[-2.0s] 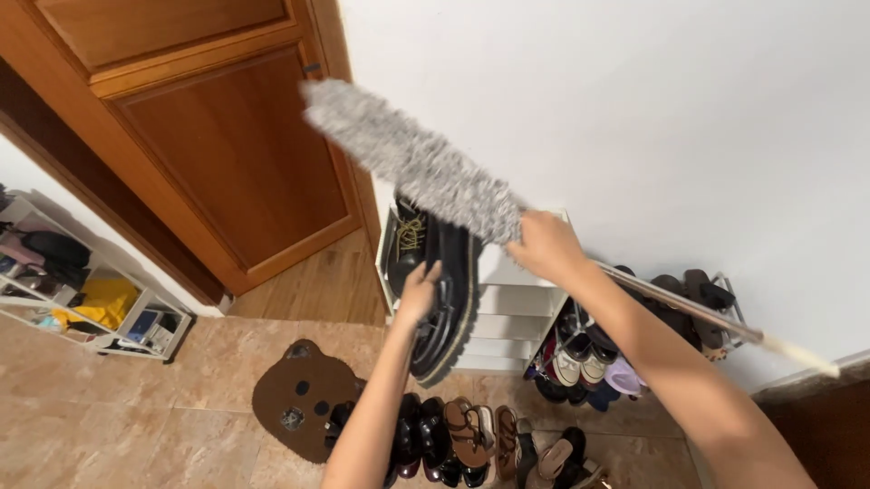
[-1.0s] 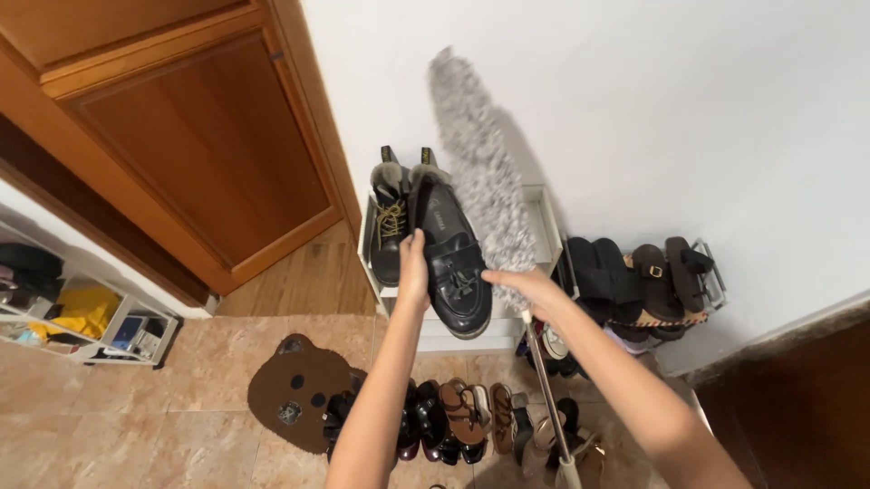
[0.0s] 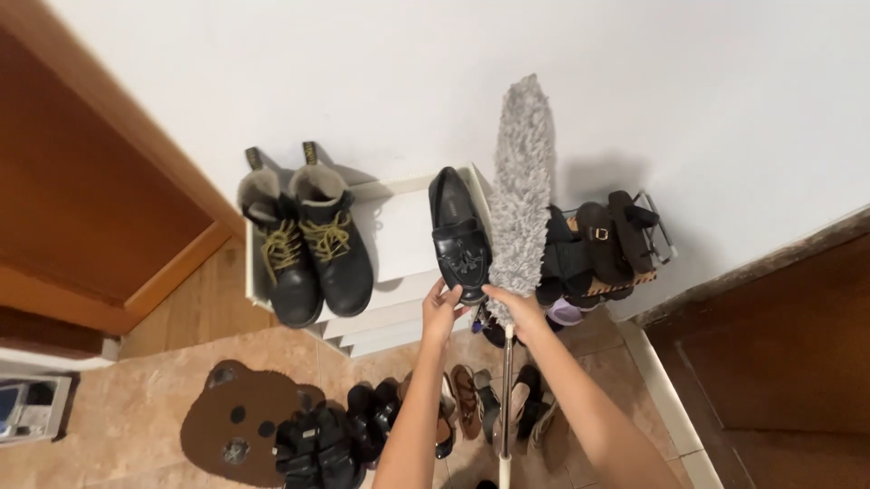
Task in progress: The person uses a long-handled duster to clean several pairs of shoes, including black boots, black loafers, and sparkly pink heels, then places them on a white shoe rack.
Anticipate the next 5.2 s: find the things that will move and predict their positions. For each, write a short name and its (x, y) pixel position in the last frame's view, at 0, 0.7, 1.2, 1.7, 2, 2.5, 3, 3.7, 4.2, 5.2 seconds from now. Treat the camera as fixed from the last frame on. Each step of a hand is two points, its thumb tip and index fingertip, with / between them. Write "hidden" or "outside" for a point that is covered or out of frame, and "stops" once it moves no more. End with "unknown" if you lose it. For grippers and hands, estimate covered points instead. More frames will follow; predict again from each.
gray fluffy long-handled duster: (521, 211) (528, 216) (508, 209) (541, 222) (563, 246) (633, 330) (601, 384) (571, 370) (566, 374) (596, 370)
black tassel loafer: (459, 236) (460, 227) (456, 227) (453, 211) stops
black tassel loafer: (529, 394) (529, 394) (529, 394) (529, 394) (529, 394) (529, 394) (529, 394) (529, 394) (534, 389) (550, 416)
left hand: (457, 287)/(447, 276) (460, 276)/(448, 269) (456, 279)/(438, 278) (448, 286)/(427, 283) (472, 311)/(465, 292) (509, 376)/(509, 350) (520, 397)/(523, 379) (529, 386)/(529, 374) (527, 390)/(534, 379) (543, 400)/(542, 385)
right hand: (483, 289)/(488, 276) (482, 279)/(493, 269) (476, 284)/(486, 273) (498, 293)/(514, 282) (524, 326)/(533, 313) (589, 412)/(601, 394) (572, 439)/(585, 430) (556, 397)/(548, 404) (551, 397)/(545, 399) (563, 411)/(562, 401)

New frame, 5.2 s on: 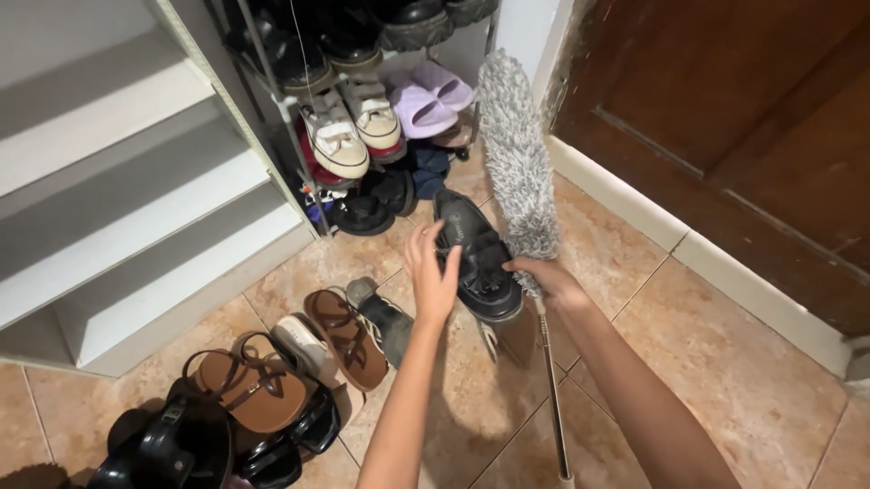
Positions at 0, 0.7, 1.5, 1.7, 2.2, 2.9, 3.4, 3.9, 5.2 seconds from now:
gray fluffy long-handled duster: (523, 177) (536, 167) (512, 131) (499, 87) outside hidden hidden hidden hidden
black tassel loafer: (476, 258) (485, 249) (446, 232) (425, 194) hidden hidden hidden hidden hidden
sparkly pink heel: hidden (418, 264) (380, 274) stops
left hand: (462, 251)/(447, 227) (395, 256)/(372, 237) (406, 230)/(441, 223) (385, 202)/(423, 195) outside unknown
right hand: (508, 266)/(502, 257) (513, 256)/(512, 242) (489, 246)/(482, 247) (484, 226)/(475, 229) outside unknown

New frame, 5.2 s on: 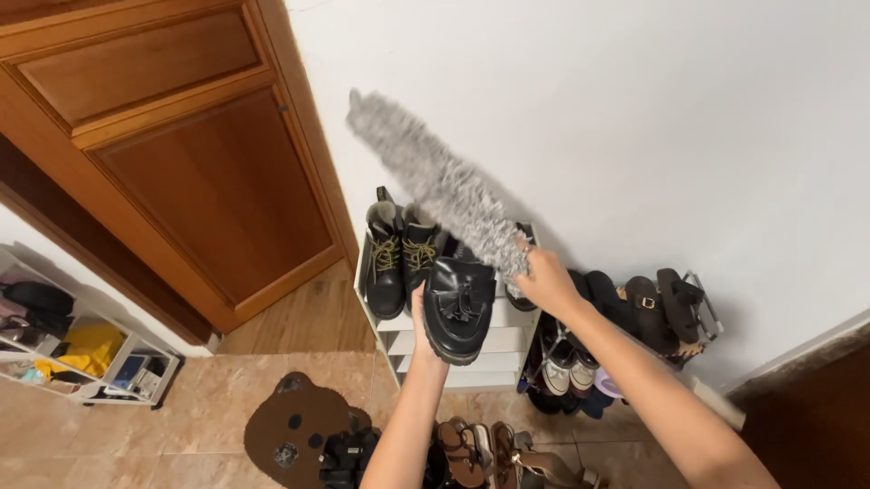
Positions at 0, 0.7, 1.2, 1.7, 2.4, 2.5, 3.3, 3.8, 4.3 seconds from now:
gray fluffy long-handled duster: (451, 193) (353, 308) (458, 178) (505, 168) (412, 247) (454, 210) (444, 206) (379, 257) (361, 336)
black tassel loafer: (458, 296) (444, 264) (461, 320) (467, 300) (468, 254) (462, 298) (458, 309) (446, 324) (439, 278)
left hand: (427, 280)/(448, 277) (431, 279)/(454, 285) (446, 293)/(464, 290) (448, 290)/(447, 264) (444, 288)/(445, 277) (450, 277)/(444, 251) (432, 272)/(437, 264) (432, 305)/(453, 317) (426, 290)/(444, 291)
right hand: (517, 276)/(505, 237) (473, 340)/(456, 309) (534, 268)/(530, 261) (545, 245)/(541, 230) (497, 312)/(484, 280) (526, 290)/(516, 259) (507, 287)/(500, 278) (478, 313)/(476, 294) (495, 367)/(470, 346)

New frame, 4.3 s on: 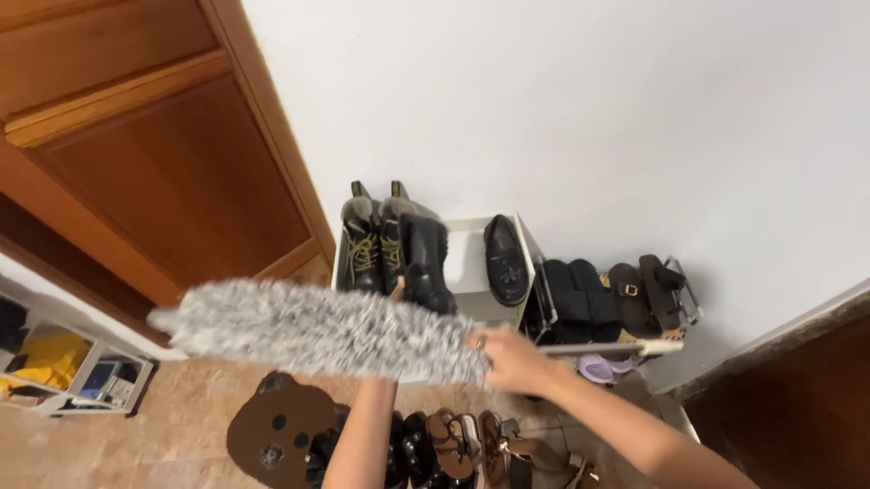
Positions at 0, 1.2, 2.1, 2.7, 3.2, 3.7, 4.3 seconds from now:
gray fluffy long-handled duster: (347, 334) (410, 244) (453, 186) (538, 217) (565, 234) (551, 245) (549, 250)
black tassel loafer: (427, 268) (448, 227) (453, 308) (482, 279) (507, 286) (476, 261) (476, 265)
left hand: (414, 280)/(432, 281) (399, 260)/(426, 243) (452, 290)/(453, 257) (446, 288)/(469, 281) (510, 343)/(499, 329) (479, 302)/(476, 297) (479, 306)/(455, 300)
right hand: (487, 361)/(461, 342) (494, 336)/(490, 304) (529, 271)/(527, 261) (511, 300)/(510, 288) (527, 317)/(528, 310) (508, 311)/(505, 307) (504, 304)/(499, 298)

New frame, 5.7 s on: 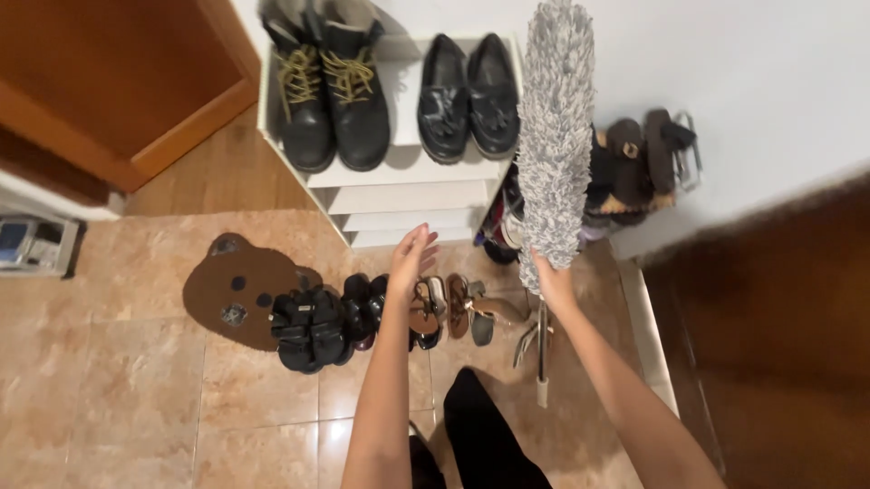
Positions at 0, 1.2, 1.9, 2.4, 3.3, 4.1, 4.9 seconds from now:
gray fluffy long-handled duster: (553, 156) (570, 316) (555, 319) (571, 314) (462, 275) (436, 283) (332, 297)
sparkly pink heel: (498, 310) (498, 310) (498, 310) (505, 306) (467, 282) (475, 269) (399, 234)
left hand: (423, 230)/(426, 224) (492, 334)/(494, 329) (490, 311)/(491, 298) (505, 318)/(503, 303) (458, 282)/(471, 280) (466, 280)/(481, 279) (393, 255)/(410, 254)
right hand: (536, 250)/(542, 237) (555, 359)/(561, 354) (548, 364)/(556, 356) (563, 362)/(568, 356) (501, 325)/(502, 305) (505, 327)/(492, 306) (435, 318)/(417, 293)

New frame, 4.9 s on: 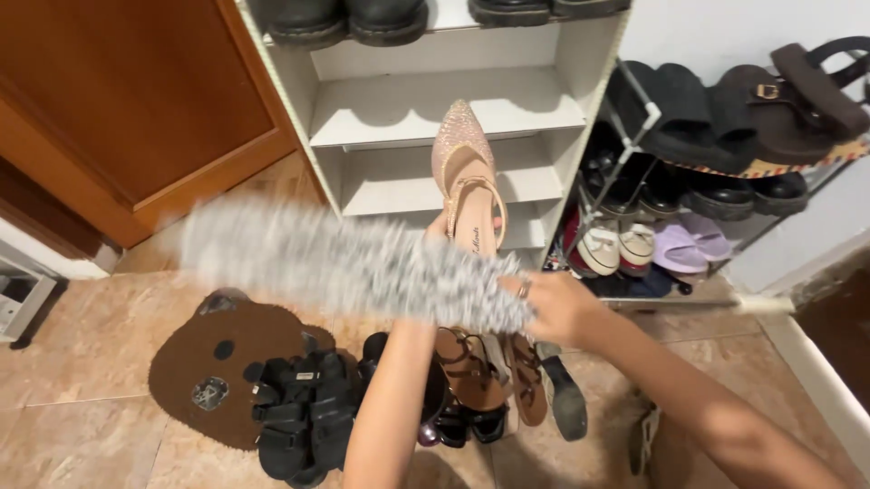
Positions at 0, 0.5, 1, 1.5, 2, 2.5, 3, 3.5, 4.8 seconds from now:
gray fluffy long-handled duster: (374, 269) (319, 267) (356, 118) (334, 224) (286, 230) (303, 166) (307, 215) (287, 364) (357, 237)
sparkly pink heel: (469, 197) (417, 194) (395, 225) (412, 216) (347, 224) (354, 272) (355, 293) (344, 259) (357, 338)
left hand: (460, 227)/(483, 228) (404, 217)/(425, 214) (382, 213)/(411, 215) (397, 233)/(421, 234) (342, 244)/(373, 244) (337, 267)/(366, 267) (340, 270)/(358, 269) (345, 265)/(365, 265) (354, 335)/(333, 317)
right hand: (530, 306)/(500, 267) (468, 289)/(433, 263) (439, 214)/(431, 174) (440, 267)/(427, 239) (395, 286)/(385, 269) (409, 239)/(399, 223) (414, 282)/(393, 251) (417, 346)/(406, 342) (411, 307)/(406, 284)

